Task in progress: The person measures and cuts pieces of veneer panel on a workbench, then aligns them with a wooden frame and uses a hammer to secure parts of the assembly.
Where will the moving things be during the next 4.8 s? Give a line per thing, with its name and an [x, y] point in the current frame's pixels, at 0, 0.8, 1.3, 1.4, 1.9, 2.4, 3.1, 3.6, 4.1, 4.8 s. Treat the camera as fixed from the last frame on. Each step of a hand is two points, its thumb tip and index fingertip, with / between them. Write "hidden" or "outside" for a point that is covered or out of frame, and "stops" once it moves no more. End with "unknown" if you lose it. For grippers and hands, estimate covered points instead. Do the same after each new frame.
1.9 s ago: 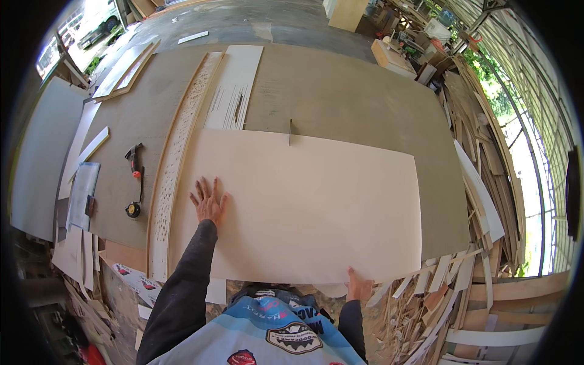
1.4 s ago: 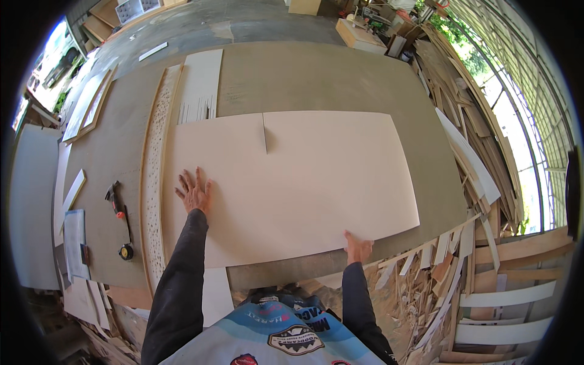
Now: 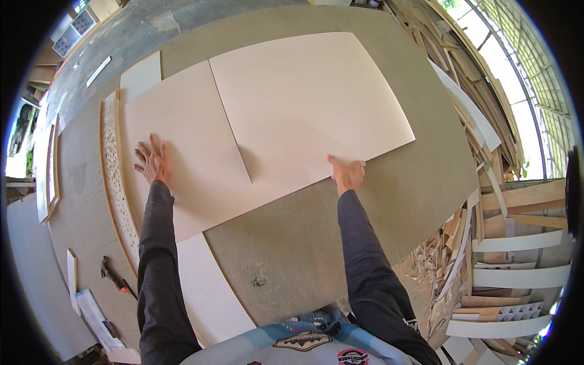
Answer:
pale veneer sheet: [265, 123] [308, 99] [346, 128] [349, 133] [368, 158] [377, 169] [376, 181] [386, 240] [296, 293] [273, 282]
pale rectangular veneer panel: hidden [187, 129] [180, 133] [175, 133] [97, 175] [49, 231] [88, 255] stops
right hand: [331, 158]/[358, 166] [337, 136]/[358, 143] [395, 172]/[397, 172] [397, 184]/[399, 182] [415, 216]/[414, 213] [408, 231]/[412, 232] [404, 243]/[409, 238] [414, 268]/[412, 261] [377, 283]/[375, 280] [364, 290]/[363, 289]

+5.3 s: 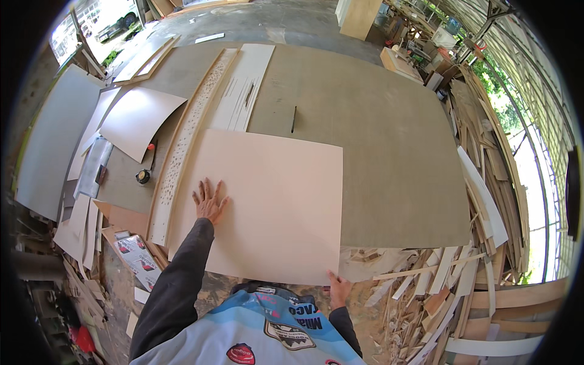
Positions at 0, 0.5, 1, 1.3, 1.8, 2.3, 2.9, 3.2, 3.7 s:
pale veneer sheet: [265, 204] [266, 202] [265, 200] [266, 196] [266, 184] [272, 165] [281, 129] [283, 116] [291, 102]
right hand: [329, 274]/[329, 279] [330, 264]/[340, 273] [330, 249]/[344, 256] [330, 247]/[345, 255] [330, 233]/[345, 239] [331, 207]/[346, 212] [331, 170]/[345, 175] [331, 151]/[345, 158] [331, 131]/[343, 137]

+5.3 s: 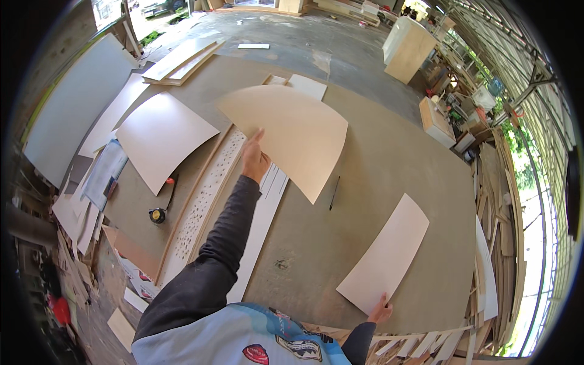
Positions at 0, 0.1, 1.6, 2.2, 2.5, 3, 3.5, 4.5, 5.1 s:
pale veneer sheet: [388, 255] [388, 255] [387, 256] [400, 276] [409, 280] [413, 283] stops
pale rectangular veneer panel: [292, 132] [280, 128] [166, 135] stops
black and yellow tape measure: [158, 216] [158, 216] [158, 216] [158, 216] [158, 216] [158, 216] [158, 216] [158, 216] [234, 253]
left hand: [258, 131]/[260, 126] [245, 124]/[248, 119] [221, 183]/[227, 182] [363, 309]/[358, 297] [373, 328]/[375, 316] [378, 323]/[393, 302] [384, 331]/[395, 308] [176, 227]/[178, 227] [157, 194]/[151, 200]
right hand: [385, 293]/[383, 305] [385, 293]/[384, 304] [384, 302]/[386, 302] [412, 320]/[413, 321] [430, 323]/[427, 324] [433, 315]/[431, 314] [433, 318]/[438, 321] [366, 317]/[371, 310] [362, 345]/[368, 341]

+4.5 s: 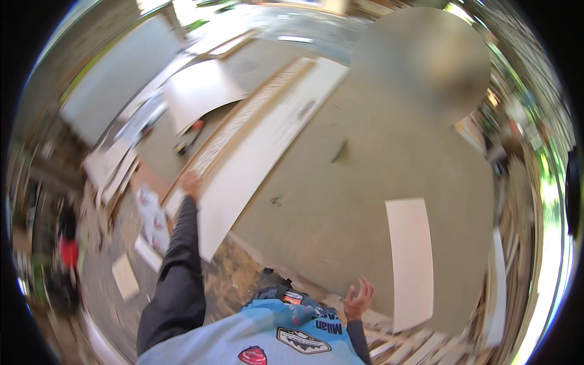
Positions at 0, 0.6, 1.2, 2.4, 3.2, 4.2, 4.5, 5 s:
black and yellow tape measure: [181, 148] [234, 183] [313, 230] [377, 328] [376, 328] [370, 322] [354, 314] [258, 333]
left hand: [192, 173]/[194, 174] [182, 150]/[176, 155] [314, 229]/[313, 223] [377, 302]/[410, 299] unknown
right hand: [354, 288]/[360, 281] [344, 321]/[351, 318] [329, 280]/[356, 265] [376, 323]/[371, 321] [375, 323]/[369, 321] [374, 317]/[379, 311] [412, 317]/[409, 317] [411, 298]/[411, 291]

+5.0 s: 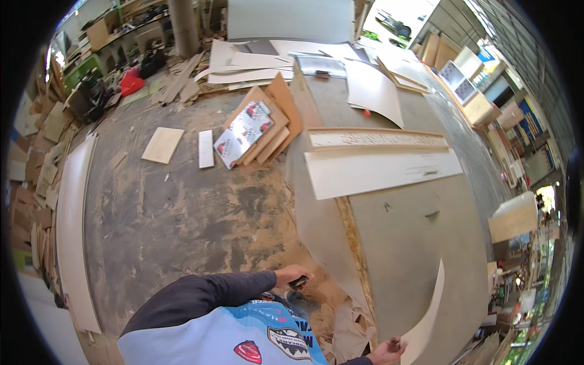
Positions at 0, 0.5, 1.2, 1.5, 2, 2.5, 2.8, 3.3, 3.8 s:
pale veneer sheet: [429, 319] [408, 173] [182, 132] [177, 126] [191, 101] [228, 86] [232, 73] [219, 66] [219, 66]
black and yellow tape measure: [297, 281] [224, 236] [155, 155] [149, 130] [166, 92] [162, 88] [167, 87] [177, 85] [201, 65]
left hand: [311, 275]/[308, 281] [226, 222]/[231, 227] [144, 144]/[157, 143] [147, 120]/[154, 121] [169, 85]/[173, 88] [165, 83]/[165, 86] [169, 82]/[170, 86] [180, 82]/[181, 85] [205, 63]/[203, 65]
right hand: [405, 344]/[407, 340] [357, 219]/[364, 207] [177, 131]/[176, 130] [168, 111]/[167, 113] [185, 81]/[186, 83] [216, 59]/[217, 61] [219, 51]/[220, 52] [230, 85]/[231, 87] [237, 86]/[238, 88]

